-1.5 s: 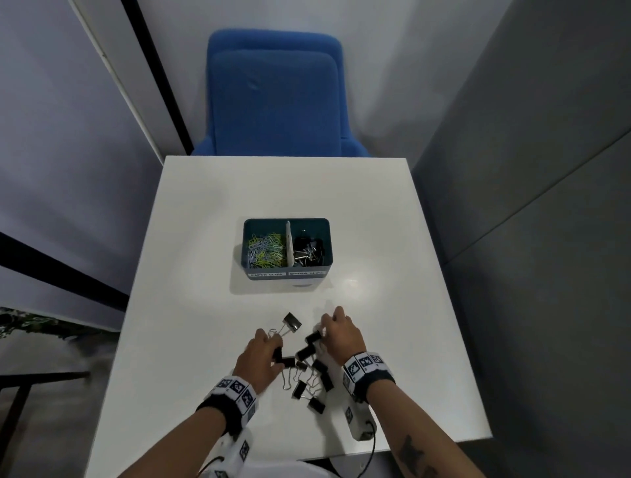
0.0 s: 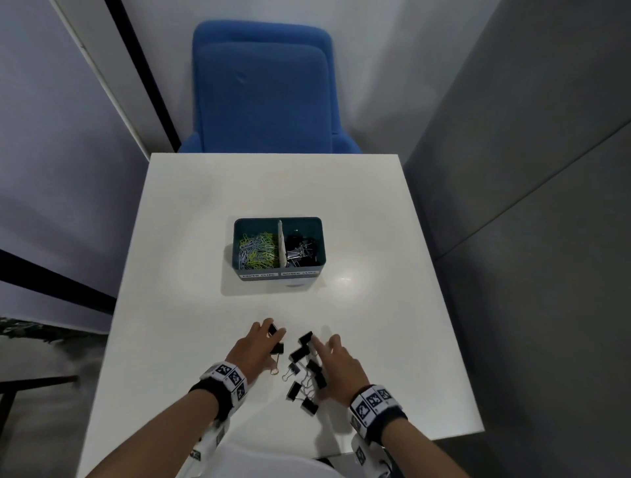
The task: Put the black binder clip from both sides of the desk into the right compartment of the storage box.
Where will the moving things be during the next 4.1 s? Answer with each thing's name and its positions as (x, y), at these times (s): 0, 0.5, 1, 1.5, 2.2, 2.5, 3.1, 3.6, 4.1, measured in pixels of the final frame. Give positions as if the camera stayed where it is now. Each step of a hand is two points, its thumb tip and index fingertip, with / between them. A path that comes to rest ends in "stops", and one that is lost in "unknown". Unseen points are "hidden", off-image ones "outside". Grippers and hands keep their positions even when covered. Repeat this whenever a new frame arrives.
black binder clip: (272, 329) (284, 289) (298, 242) hidden hidden hidden hidden hidden hidden
black binder clip: (278, 348) (278, 348) (278, 348) (273, 341) hidden hidden (298, 233) hidden hidden
black binder clip: (306, 338) (306, 338) (306, 338) (306, 338) (306, 338) (306, 338) (306, 338) (318, 333) (326, 331)
black binder clip: (300, 353) (300, 353) (300, 353) (300, 353) (300, 353) (300, 353) (300, 353) (300, 353) (296, 339)
black binder clip: (314, 367) (300, 338) (300, 338) (300, 338) (307, 338) (315, 335) (326, 322) (315, 244) hidden
black binder clip: (319, 379) (316, 344) (325, 305) hidden hidden hidden hidden hidden hidden
left hand: (272, 363)/(282, 330) (270, 334)/(272, 326) (304, 250)/(306, 235) (274, 347)/(274, 325) (264, 381)/(272, 356) (260, 379)/(269, 358) (300, 239)/(295, 227) (283, 317)/(289, 303) (273, 381)/(293, 345)
right hand: (319, 396)/(314, 340) (315, 346)/(319, 342) (326, 318)/(327, 308) (312, 277)/(313, 267) (313, 346)/(310, 334) (316, 336)/(317, 334) (321, 327)/(322, 324) (311, 248)/(321, 240) (335, 365)/(313, 332)

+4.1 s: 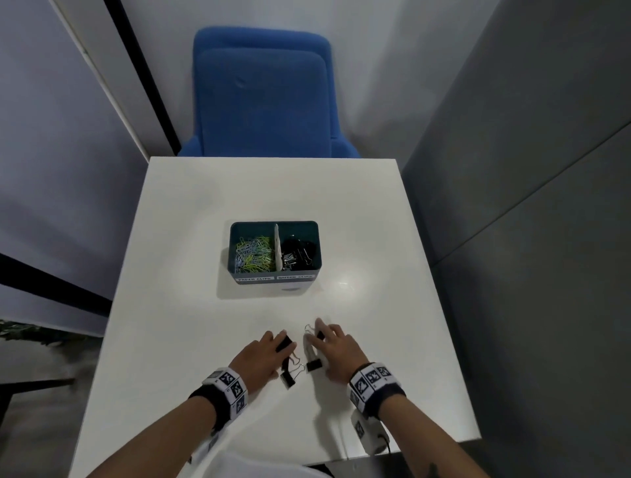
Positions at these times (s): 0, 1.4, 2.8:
black binder clip: (319, 335) (321, 253) hidden
black binder clip: (314, 365) (314, 365) (331, 363)
left hand: (267, 386)/(289, 349) (285, 314)/(288, 313) (287, 318)/(291, 311)
right hand: (331, 370)/(309, 336) (315, 258)/(315, 248) (324, 367)/(326, 359)

